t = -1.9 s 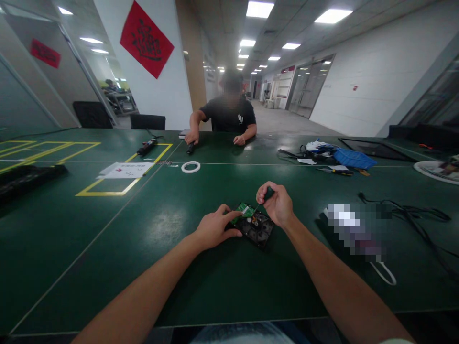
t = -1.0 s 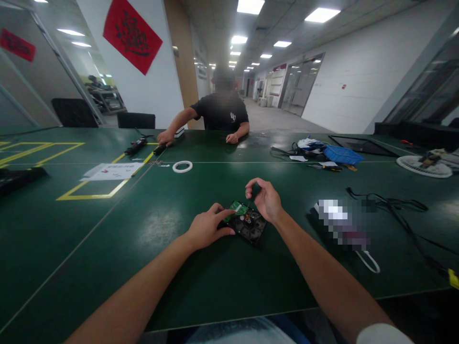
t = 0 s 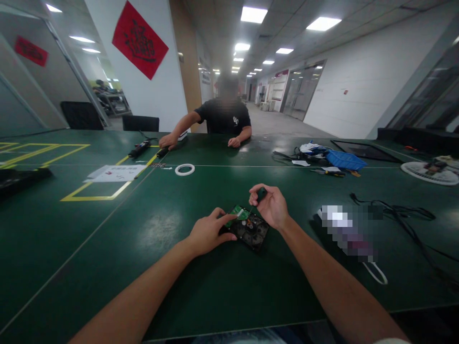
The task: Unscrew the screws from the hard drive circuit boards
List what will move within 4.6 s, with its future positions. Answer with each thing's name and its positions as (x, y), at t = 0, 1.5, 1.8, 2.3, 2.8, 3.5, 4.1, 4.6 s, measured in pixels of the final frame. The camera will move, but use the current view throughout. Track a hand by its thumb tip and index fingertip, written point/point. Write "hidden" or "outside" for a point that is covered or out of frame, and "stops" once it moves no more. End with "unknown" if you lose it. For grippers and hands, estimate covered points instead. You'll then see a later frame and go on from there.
left hand: (236, 235)/(236, 216) (225, 216)/(229, 210) (225, 216)/(229, 212) (222, 218)/(236, 215) stops
right hand: (265, 186)/(255, 189) (262, 190)/(260, 190) (261, 192)/(258, 195) (261, 189)/(255, 192) (258, 192)/(253, 196) (261, 189)/(257, 189) (262, 186)/(253, 191) (257, 192)/(257, 193)

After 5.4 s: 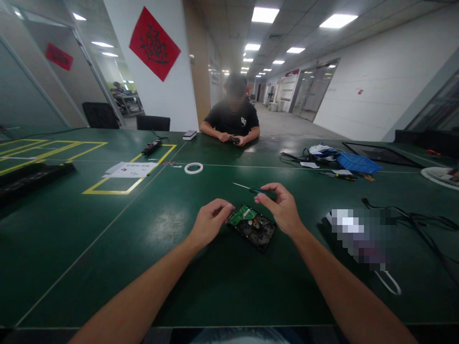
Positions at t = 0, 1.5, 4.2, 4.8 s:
black hard drive: (254, 228) (244, 217) hidden (271, 208)
green circuit board: (243, 214) (241, 203) (312, 189) (312, 189)
small dark-handled screwdriver: (258, 192) (221, 215) (218, 212) (228, 218)
left hand: (231, 206)/(234, 209) (237, 211)/(234, 220) (231, 207)/(231, 212) (242, 217)/(236, 210)
right hand: (258, 195)/(262, 190) (248, 214)/(258, 198) unknown

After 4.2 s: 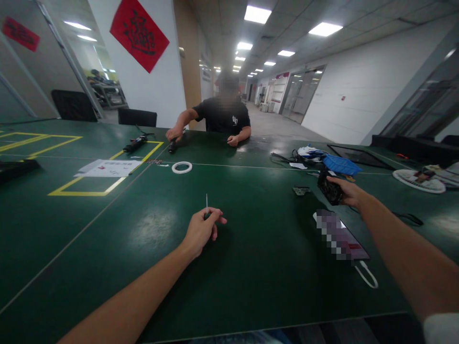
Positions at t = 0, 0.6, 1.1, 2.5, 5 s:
black hard drive: hidden (261, 208) (235, 217) (219, 213) (221, 215)
green circuit board: (301, 191) (301, 191) (301, 191) hidden (298, 178)
small dark-handled screwdriver: (207, 214) (218, 220) (224, 222) (203, 215) (203, 215)
left hand: (221, 209)/(221, 214) (232, 219)/(226, 211) (239, 237)/(218, 205) (204, 232)/(214, 197) (204, 232)/(216, 199)

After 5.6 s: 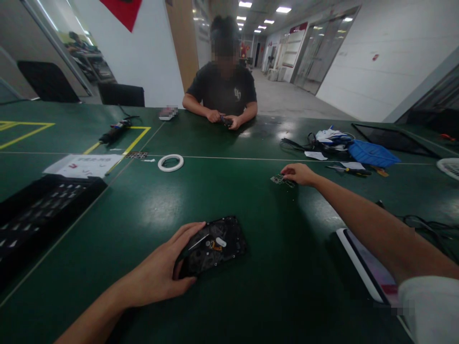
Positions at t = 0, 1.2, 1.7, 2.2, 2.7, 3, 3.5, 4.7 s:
black hard drive: (212, 247) (211, 248) (205, 250) (208, 250) (212, 244) (214, 239) (215, 234) (212, 226)
green circuit board: (283, 180) (259, 191) (248, 192) (248, 209) (276, 215) (279, 218) (277, 217) (217, 250)
small dark-handled screwdriver: (188, 252) (184, 259) (175, 254) (178, 255) (180, 247) (180, 242) (168, 232) (183, 233)
left hand: (188, 274)/(205, 224) (197, 280)/(198, 225) (184, 281)/(193, 226) (189, 284)/(197, 228) (195, 269)/(195, 221) (193, 256)/(195, 221) (180, 232)/(182, 223) (189, 235)/(185, 217)
right hand: (285, 177)/(282, 173) (260, 190)/(264, 191) (250, 189)/(250, 187) (253, 203)/(251, 200) (288, 211)/(282, 205) (288, 213)/(285, 203) (283, 219)/(280, 211) (223, 272)/(216, 259)

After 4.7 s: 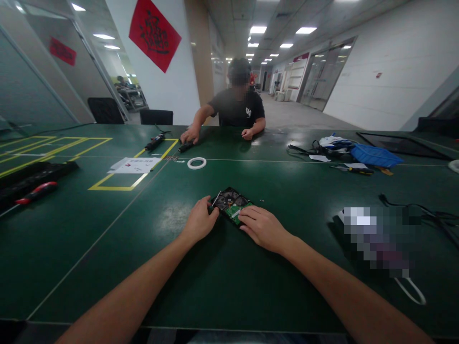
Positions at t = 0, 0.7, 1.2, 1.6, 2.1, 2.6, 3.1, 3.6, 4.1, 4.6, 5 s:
right hand: (243, 226)/(238, 220) (238, 232)/(230, 218) (246, 227)/(233, 218) (246, 226)/(234, 217) (247, 225)/(235, 217) (250, 229)/(234, 217) (250, 225)/(237, 215) (249, 220)/(239, 219) (249, 219)/(235, 215) (252, 219)/(234, 218) (253, 227)/(234, 217)

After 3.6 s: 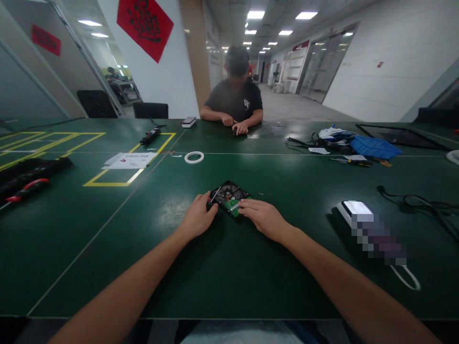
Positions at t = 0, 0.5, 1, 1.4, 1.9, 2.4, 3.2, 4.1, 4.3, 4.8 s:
green circuit board: (235, 205) (234, 205) (233, 205) (233, 204) (236, 205) (241, 204) (247, 203) (247, 204) (242, 208) (242, 208)
small dark-handled screwdriver: (211, 202) (210, 202) (210, 202) (211, 202) (202, 198) (240, 212) (264, 191) (272, 191) (269, 190) (274, 191)
left hand: (216, 203)/(213, 193) (216, 203)/(213, 193) (216, 202)/(214, 192) (216, 203)/(215, 194) (215, 194)/(219, 196) (246, 223)/(246, 196) (247, 215)/(251, 206) (248, 214)/(250, 204) (238, 205)/(240, 197) (232, 203)/(224, 184)
right hand: (248, 213)/(238, 212) (247, 212)/(234, 208) (250, 212)/(232, 211) (252, 220)/(232, 210) (236, 222)/(235, 215) (248, 210)/(244, 204) (263, 192)/(263, 193) (267, 192)/(267, 192) (265, 192)/(266, 192) (271, 194)/(271, 194)

